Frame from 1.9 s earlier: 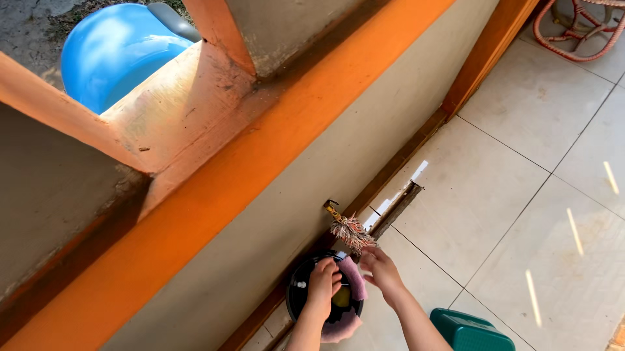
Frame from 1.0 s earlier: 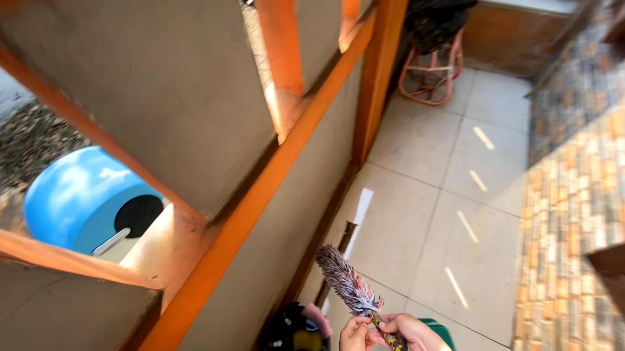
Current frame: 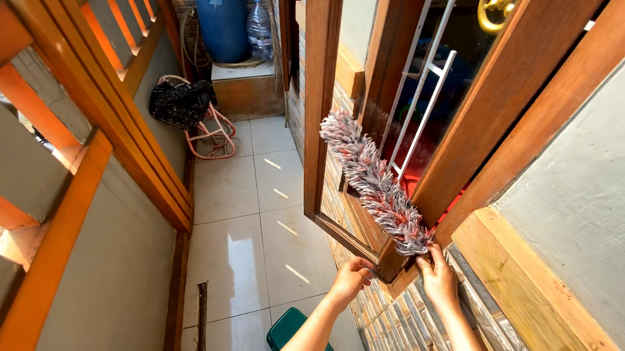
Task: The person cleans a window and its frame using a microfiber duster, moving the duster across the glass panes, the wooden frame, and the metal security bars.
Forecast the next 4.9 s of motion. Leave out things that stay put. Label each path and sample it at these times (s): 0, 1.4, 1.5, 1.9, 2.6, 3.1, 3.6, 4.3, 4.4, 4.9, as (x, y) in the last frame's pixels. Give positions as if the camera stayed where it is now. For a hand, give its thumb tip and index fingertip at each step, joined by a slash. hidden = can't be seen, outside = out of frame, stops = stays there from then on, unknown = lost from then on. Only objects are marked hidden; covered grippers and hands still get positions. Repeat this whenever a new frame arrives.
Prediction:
grey and red microfiber duster: (383, 195) (398, 229) (400, 204) (383, 171) (424, 133) (440, 119) (379, 199) (383, 266) (386, 238) (385, 277)
left hand: (367, 273)/(372, 270) (351, 277)/(356, 277) (351, 276)/(356, 276) (338, 262)/(344, 263) (330, 252)/(336, 250) (318, 248)/(325, 246) (316, 254)/(322, 252) (344, 266)/(350, 267) (343, 264)/(349, 265) (343, 269)/(349, 270)
right hand: (418, 259)/(425, 245) (426, 303)/(437, 292) (421, 280)/(433, 270) (411, 247)/(423, 235) (416, 216)/(423, 209) (416, 188)/(425, 186) (402, 267)/(404, 260) (424, 313)/(421, 308) (421, 301)/(423, 292) (418, 336)/(413, 329)

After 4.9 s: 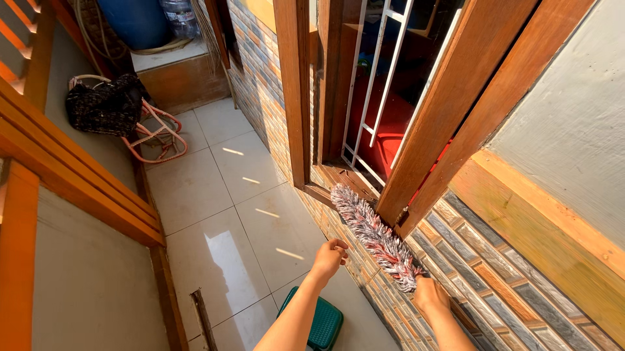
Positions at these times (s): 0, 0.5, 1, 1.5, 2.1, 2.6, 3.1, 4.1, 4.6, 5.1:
grey and red microfiber duster: (381, 244) (365, 173) (395, 79) outside outside outside outside outside outside outside
left hand: (342, 250)/(347, 249) (344, 240)/(349, 239) (334, 206)/(339, 202) (334, 168)/(340, 162) (348, 166)/(352, 163) (348, 135)/(352, 131) (337, 99)/(344, 95) outside outside outside
right hand: (423, 288)/(416, 283) (406, 228)/(407, 219) (414, 176)/(419, 170) (428, 104)/(441, 100) (435, 105)/(441, 105) (428, 86)/(436, 82) (449, 44)/(460, 46) outside outside outside

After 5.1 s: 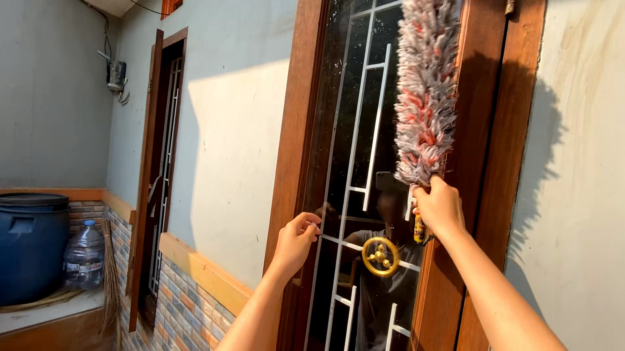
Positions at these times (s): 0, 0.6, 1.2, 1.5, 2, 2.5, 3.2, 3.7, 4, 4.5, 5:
grey and red microfiber duster: (426, 105) (452, 43) (355, 83) (415, 86) (376, 50) (332, 171) (412, 181) (411, 264) outside outside outside
left hand: (313, 225)/(319, 223) (324, 186)/(329, 185) (319, 193)/(323, 191) (319, 202)/(324, 199) (318, 207)/(322, 204) (297, 218)/(301, 217) (346, 276)/(350, 272) (377, 327)/(381, 323) outside outside outside
right hand: (414, 187)/(419, 193) (415, 120)/(421, 126) (380, 149)/(386, 141) (407, 164)/(412, 163) (398, 109)/(403, 109) (391, 182)/(388, 174) (464, 261)/(465, 244) outside/(478, 338) outside outside outside

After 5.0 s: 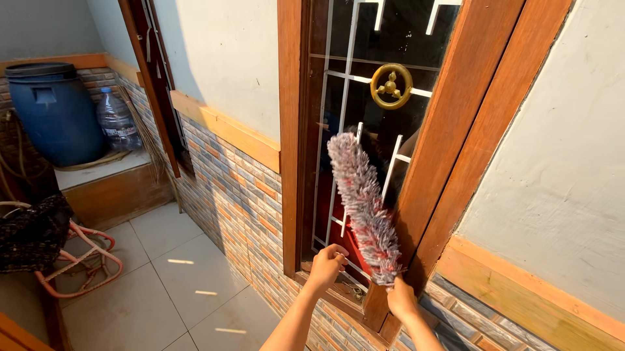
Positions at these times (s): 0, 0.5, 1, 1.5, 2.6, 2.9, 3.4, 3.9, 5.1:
grey and red microfiber duster: (368, 216) (349, 269) (360, 321) (338, 221) (373, 164) (378, 164) (335, 159) (248, 98) outside
wood-framed glass window sash: (371, 127) (371, 127) (371, 127) (371, 127) (275, 98) (276, 99) (281, 118) (298, 143) (280, 5)
left hand: (341, 255)/(346, 254) (322, 289)/(325, 287) (315, 304)/(318, 304) (320, 262)/(325, 260) (299, 176)/(299, 165) (297, 183)/(299, 180) (292, 197)/(291, 188) (267, 232)/(278, 222) (346, 80)/(349, 86)
right hand: (387, 285)/(392, 280) (398, 315)/(395, 305) (395, 346)/(394, 332) (376, 289)/(374, 275) (331, 225)/(335, 221) (323, 219)/(326, 218) (274, 217)/(279, 218) (215, 153)/(219, 158) outside

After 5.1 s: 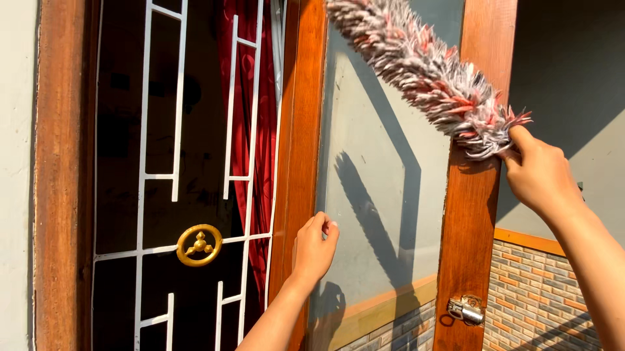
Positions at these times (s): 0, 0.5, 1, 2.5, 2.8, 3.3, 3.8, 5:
grey and red microfiber duster: (439, 86) (464, 39) (437, 59) (380, 123) (369, 160) (369, 214) (370, 256) (451, 281)
left hand: (334, 225)/(328, 230) (319, 193)/(315, 199) (326, 178)/(322, 187) (324, 189)/(323, 201) (325, 208)/(324, 220) (333, 245)/(331, 256) (336, 280)/(334, 293) (335, 336)/(336, 349)
right hand: (503, 142)/(515, 139) (474, 95)/(484, 92) (428, 126)/(433, 127) (414, 197)/(418, 189) (406, 229)/(409, 218) (412, 281)/(415, 260) (418, 326)/(419, 305) outside

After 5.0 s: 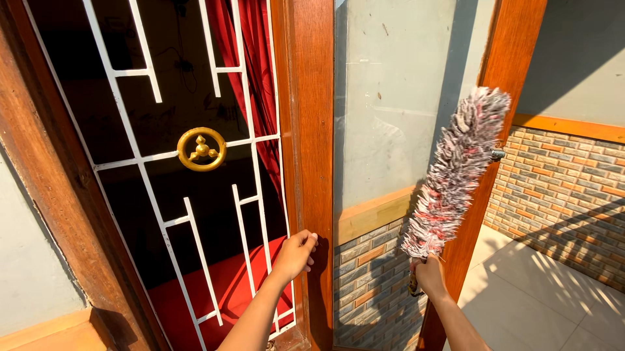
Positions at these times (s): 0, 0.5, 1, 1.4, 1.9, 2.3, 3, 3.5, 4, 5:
grey and red microfiber duster: (451, 183) (410, 200) (414, 198) (443, 192) (435, 245) (424, 273) (389, 304) (406, 317) (423, 331) (422, 318)
left hand: (315, 235)/(316, 246) (326, 238)/(328, 249) (323, 251)/(323, 264) (324, 264)/(326, 276) (332, 305)/(328, 307) (330, 330)/(328, 332) (337, 328)/(334, 332) (338, 330)/(336, 335) (351, 338)/(350, 342) (358, 330)/(357, 334)
right hand: (416, 259)/(414, 263) (425, 271)/(427, 269) (413, 270)/(419, 271) (403, 265)/(404, 268) (404, 320)/(401, 324) (450, 349)/(451, 332) (459, 316)/(442, 312) (476, 322)/(456, 314) (494, 338)/(470, 324) (479, 310)/(456, 303)

